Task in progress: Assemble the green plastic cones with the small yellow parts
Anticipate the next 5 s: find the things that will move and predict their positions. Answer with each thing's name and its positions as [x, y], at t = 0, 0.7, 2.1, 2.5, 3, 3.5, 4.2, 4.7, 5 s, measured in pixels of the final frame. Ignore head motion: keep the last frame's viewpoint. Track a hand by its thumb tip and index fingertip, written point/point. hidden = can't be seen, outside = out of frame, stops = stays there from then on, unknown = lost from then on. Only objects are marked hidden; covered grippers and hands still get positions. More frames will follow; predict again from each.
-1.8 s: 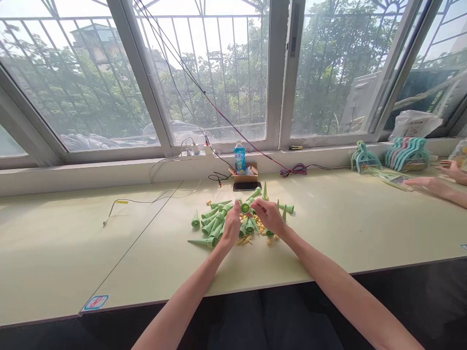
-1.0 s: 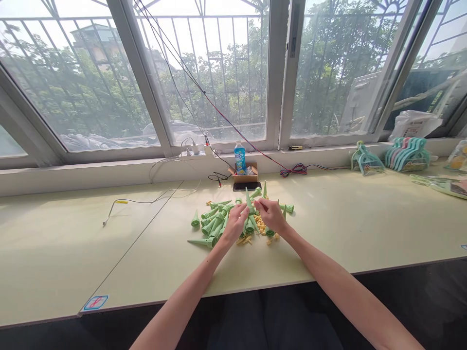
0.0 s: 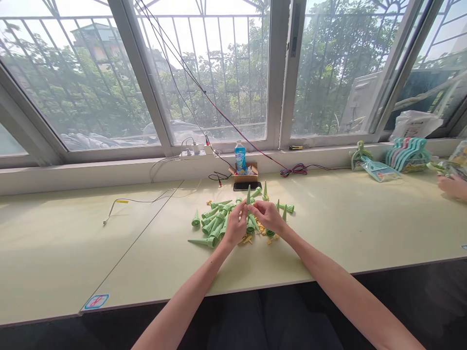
green plastic cone: [248, 198] [250, 199] [250, 200] [249, 200] [244, 199] [245, 208] [243, 210] hidden hidden
left hand: [249, 206]/[253, 199] [248, 209]/[252, 203] [247, 209]/[248, 218] [247, 209]/[247, 219] [248, 207]/[249, 208] stops
right hand: [249, 207]/[258, 216] [248, 210]/[261, 217] [245, 212]/[258, 218] [245, 211]/[256, 217] [250, 205]/[254, 211] [260, 199]/[260, 209] [259, 206]/[254, 205] [258, 212]/[253, 210] [261, 217]/[255, 215]

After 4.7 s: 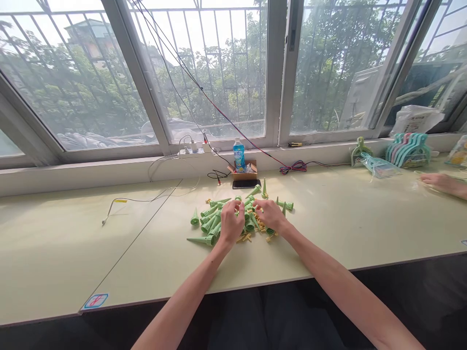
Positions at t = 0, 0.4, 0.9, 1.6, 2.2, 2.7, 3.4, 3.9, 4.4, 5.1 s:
left hand: [243, 204]/[244, 207] [243, 205]/[244, 207] [244, 206]/[245, 208] [251, 209]/[251, 209] stops
right hand: [257, 210]/[252, 208] [260, 215]/[254, 213] [261, 217]/[254, 214] [255, 204]/[253, 200] [251, 203]/[252, 202] [254, 200]/[252, 202] [254, 198]/[253, 201] [254, 199]/[253, 201] [254, 199]/[253, 202] [251, 204]/[251, 204]

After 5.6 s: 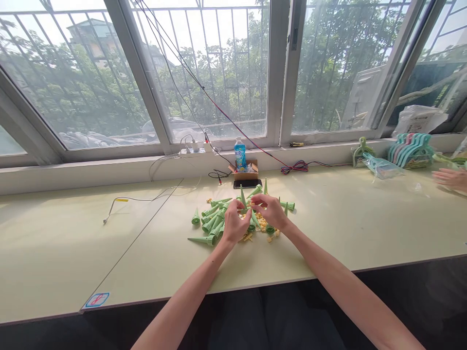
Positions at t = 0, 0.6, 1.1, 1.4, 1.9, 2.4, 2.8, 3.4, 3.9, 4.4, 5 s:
right hand: [252, 205]/[251, 203] [252, 206]/[251, 203] [252, 203]/[253, 208] [253, 201]/[256, 210] [253, 200]/[265, 211] [251, 202]/[263, 212] [253, 200]/[264, 214] [253, 202]/[260, 212] [252, 203]/[256, 210] [253, 201]/[261, 210] [253, 200]/[264, 211]

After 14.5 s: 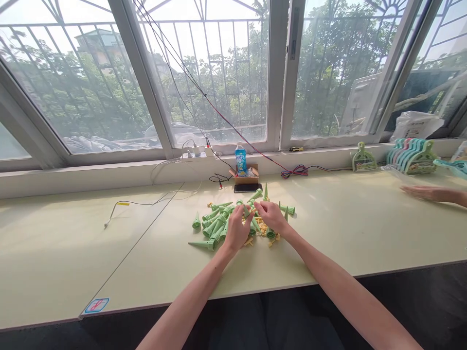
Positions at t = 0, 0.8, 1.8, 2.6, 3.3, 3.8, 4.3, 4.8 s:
green plastic cone: [247, 211] [249, 211] [260, 204] [264, 189] [266, 193] [267, 194] [268, 192] [269, 190]
right hand: [254, 202]/[266, 213] [248, 213]/[249, 215] [258, 204]/[257, 205] [262, 184]/[261, 188] [260, 191]/[259, 191] [262, 194]/[261, 193] [263, 192]/[262, 187] [253, 197]/[249, 200]

